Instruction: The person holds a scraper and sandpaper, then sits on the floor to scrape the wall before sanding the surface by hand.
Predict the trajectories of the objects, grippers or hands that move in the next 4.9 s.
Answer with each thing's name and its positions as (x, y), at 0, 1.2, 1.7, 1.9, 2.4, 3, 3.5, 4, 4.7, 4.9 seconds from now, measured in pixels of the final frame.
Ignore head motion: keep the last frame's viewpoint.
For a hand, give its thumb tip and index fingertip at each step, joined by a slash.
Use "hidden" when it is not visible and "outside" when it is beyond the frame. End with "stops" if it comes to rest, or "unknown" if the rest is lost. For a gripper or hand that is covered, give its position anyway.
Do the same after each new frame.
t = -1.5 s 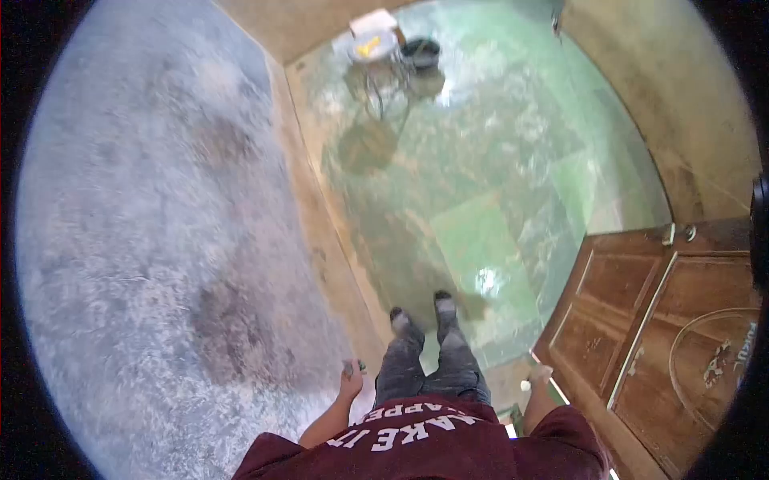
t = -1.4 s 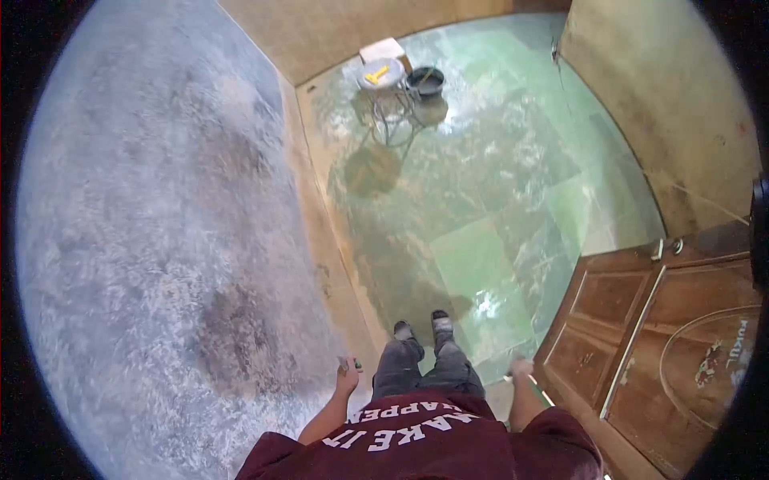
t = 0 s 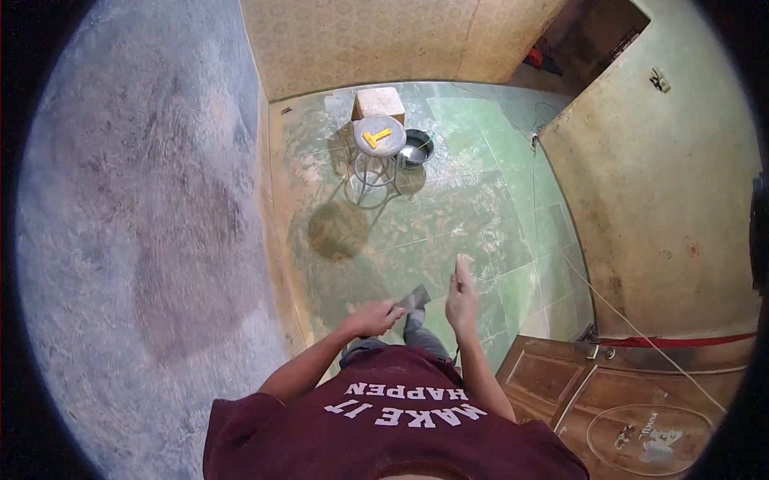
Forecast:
metal scraper with green and black handle: (407, 304) (421, 129) (403, 101) (398, 99) (415, 85) (429, 82) (438, 109) (459, 140) (465, 154) (453, 145)
folded reddish-brown sandpaper: (460, 264) (425, 112) (413, 100) (408, 81) (412, 79) (422, 92) (433, 103) (439, 123) (444, 152) (436, 143)
left hand: (403, 308)/(393, 312) (421, 140)/(415, 138) (405, 108)/(400, 108) (400, 103)/(392, 104) (428, 88)/(413, 90) (441, 86)/(424, 82) (450, 110)/(434, 104) (470, 148)/(451, 134) (473, 151)/(464, 148) (461, 141)/(451, 139)
right hand: (455, 274)/(460, 259) (424, 118)/(419, 111) (415, 93)/(413, 98) (408, 77)/(403, 77) (412, 76)/(399, 76) (420, 87)/(418, 95) (430, 95)/(423, 98) (433, 110)/(428, 116) (452, 155)/(446, 163) (440, 143)/(434, 150)

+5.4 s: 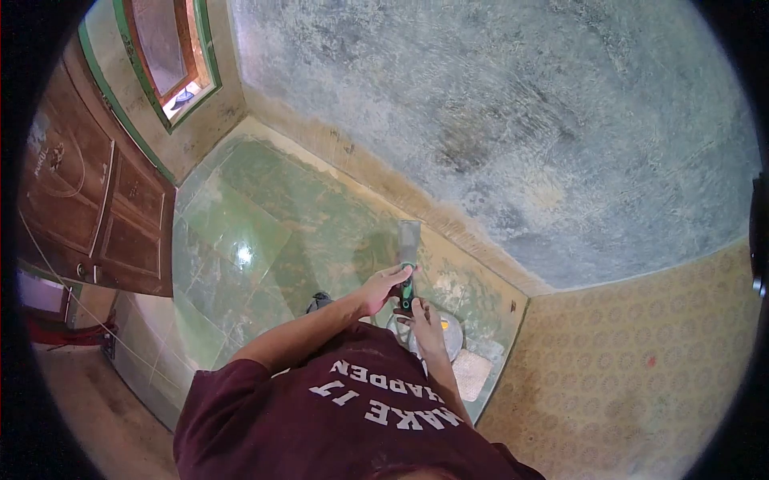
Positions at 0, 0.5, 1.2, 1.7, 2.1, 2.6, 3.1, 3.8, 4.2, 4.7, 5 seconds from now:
metal scraper with green and black handle: (408, 264) (381, 271) (381, 282) (395, 280) (396, 279) (430, 282) (455, 304) (457, 311) (439, 305) (419, 301) (404, 290)
folded reddish-brown sandpaper: (396, 288) (366, 268) (358, 251) (348, 243) (388, 255) (443, 263) (461, 289) (443, 290) (424, 279) (383, 273) (383, 260)
left hand: (406, 266)/(419, 269) (386, 277)/(386, 274) (370, 265)/(373, 258) (355, 242)/(352, 237) (381, 262)/(385, 254) (427, 273)/(436, 254) (453, 300)/(455, 286) (444, 291)/(446, 285) (426, 273)/(431, 266) (388, 268)/(387, 259) (380, 259)/(386, 256)
right hand: (416, 300)/(408, 298) (391, 296)/(387, 297) (381, 303)/(377, 305) (391, 303)/(403, 280) (392, 299)/(405, 273) (422, 301)/(424, 282) (452, 320)/(455, 302) (449, 333)/(466, 311) (432, 329)/(449, 304) (417, 323)/(428, 300) (401, 318)/(411, 289)

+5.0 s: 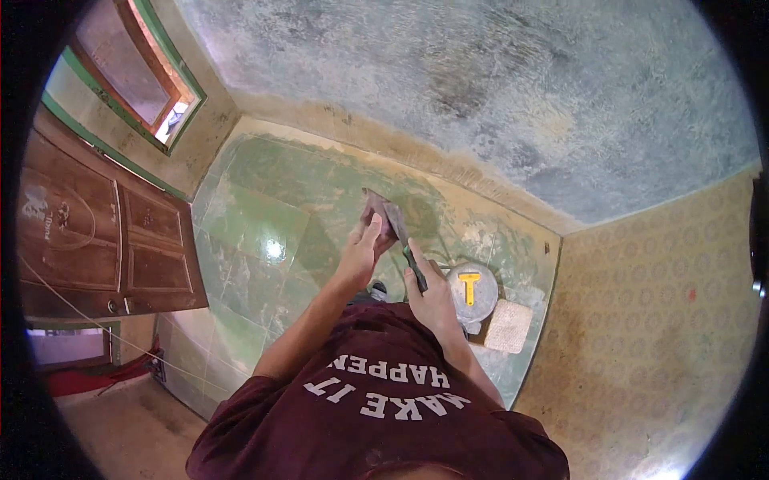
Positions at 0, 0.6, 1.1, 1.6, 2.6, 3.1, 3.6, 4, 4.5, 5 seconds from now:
metal scraper with green and black handle: (405, 244) (408, 221) (406, 222) (446, 240) (439, 230) (419, 243) (383, 240) (332, 220) (371, 149) (337, 124)
folded reddish-brown sandpaper: (380, 216) (382, 191) (379, 173) (381, 172) (408, 170) (410, 189) (363, 192) (307, 187) (240, 190) (265, 135)
left hand: (375, 215)/(383, 212) (376, 199)/(399, 192) (364, 187)/(388, 177) (359, 175)/(376, 167) (394, 190)/(406, 178) (404, 203)/(404, 189) (367, 197)/(365, 191) (320, 183)/(317, 188) (241, 180)/(241, 185) (265, 127)/(262, 132)
right hand: (408, 274)/(413, 241) (412, 256)/(419, 215) (412, 259)/(416, 220) (456, 262)/(441, 253) (452, 249)/(430, 256) (436, 256)/(427, 264) (393, 250)/(388, 262) (342, 228)/(348, 244) (373, 159)/(374, 168) (342, 125)/(343, 129)

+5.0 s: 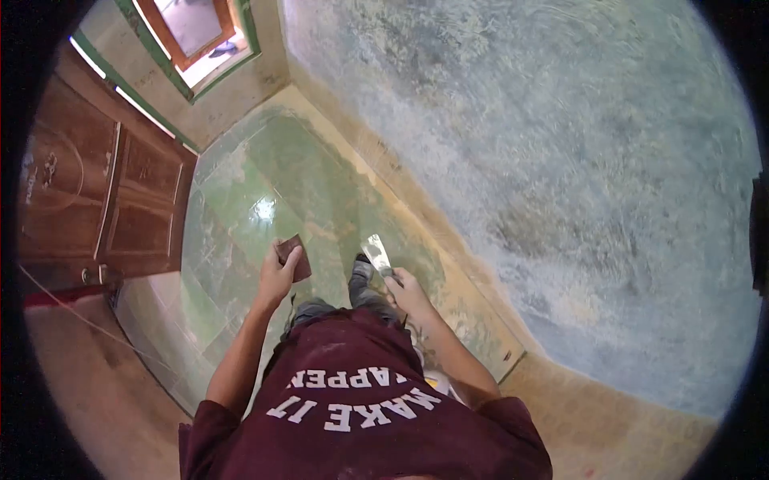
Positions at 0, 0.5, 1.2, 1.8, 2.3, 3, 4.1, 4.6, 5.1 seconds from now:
metal scraper with green and black handle: (383, 266) (370, 168) (363, 141) (359, 126) (361, 125) (359, 125) (354, 122) stops
folded reddish-brown sandpaper: (293, 257) (317, 195) (361, 156) hidden hidden hidden hidden hidden hidden
left hand: (297, 248)/(291, 246) (325, 195)/(318, 195) (367, 158)/(355, 146) (365, 128)/(359, 122) (371, 129)/(368, 129) (366, 130)/(365, 128) (361, 125)/(363, 123) stops
right hand: (388, 276)/(387, 274) (374, 166)/(370, 179) (363, 137)/(361, 143) (355, 123)/(351, 126) (355, 123)/(352, 123) (354, 120)/(353, 120) (351, 117)/(350, 116) stops

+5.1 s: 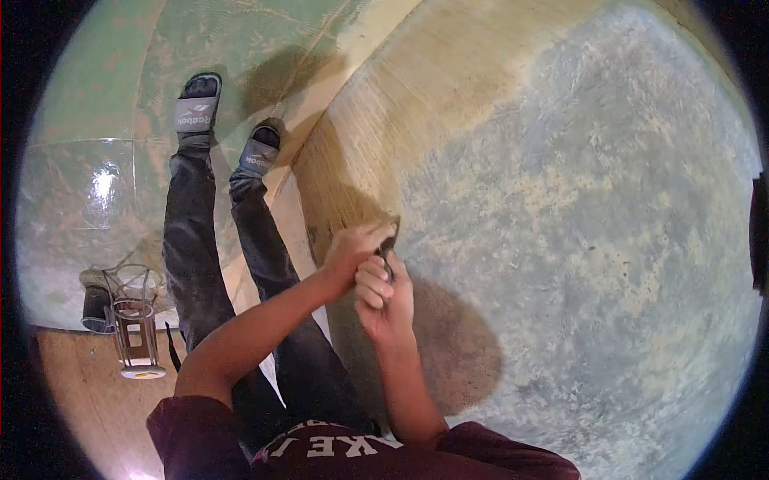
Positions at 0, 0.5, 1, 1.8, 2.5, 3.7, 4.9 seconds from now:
metal scraper with green and black handle: (387, 247) (374, 249) (377, 255) (375, 259) (368, 252) (387, 236) (392, 239)
left hand: (380, 246)/(387, 231) (374, 246)/(385, 230) (373, 266)/(382, 243) (375, 263)/(381, 245) (367, 259)/(375, 240) (387, 246)/(389, 226) (385, 246)/(395, 225)
right hand: (392, 250)/(388, 267) (377, 251)/(364, 260) (390, 259)/(382, 271) (386, 260)/(384, 274) (378, 252)/(374, 263) (400, 235)/(403, 245) (400, 236)/(396, 247)

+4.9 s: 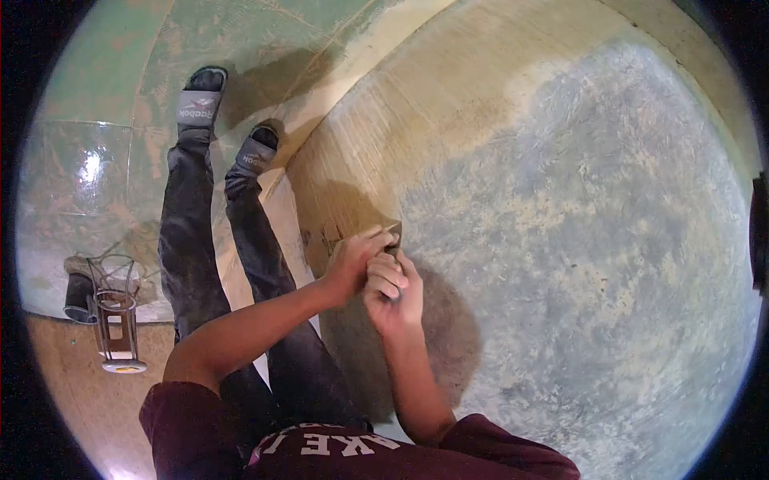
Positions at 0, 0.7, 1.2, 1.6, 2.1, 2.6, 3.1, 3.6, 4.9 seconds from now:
metal scraper with green and black handle: (392, 248) (396, 252) (386, 283) (382, 274) (364, 257) (373, 277) (373, 247) (373, 243) (376, 228)
left hand: (384, 255)/(394, 235) (390, 252)/(394, 239) (382, 287)/(392, 265) (376, 275)/(385, 258) (357, 268)/(367, 255) (366, 274)/(374, 261) (368, 249)/(375, 236) (370, 247)/(374, 233) (375, 231)/(378, 221)
right hand: (400, 247)/(397, 257) (403, 254)/(400, 261) (395, 283)/(386, 294) (392, 277)/(386, 289) (375, 262)/(371, 272) (381, 275)/(379, 289) (385, 252)/(384, 265) (386, 244)/(383, 258) (383, 221)/(389, 241)

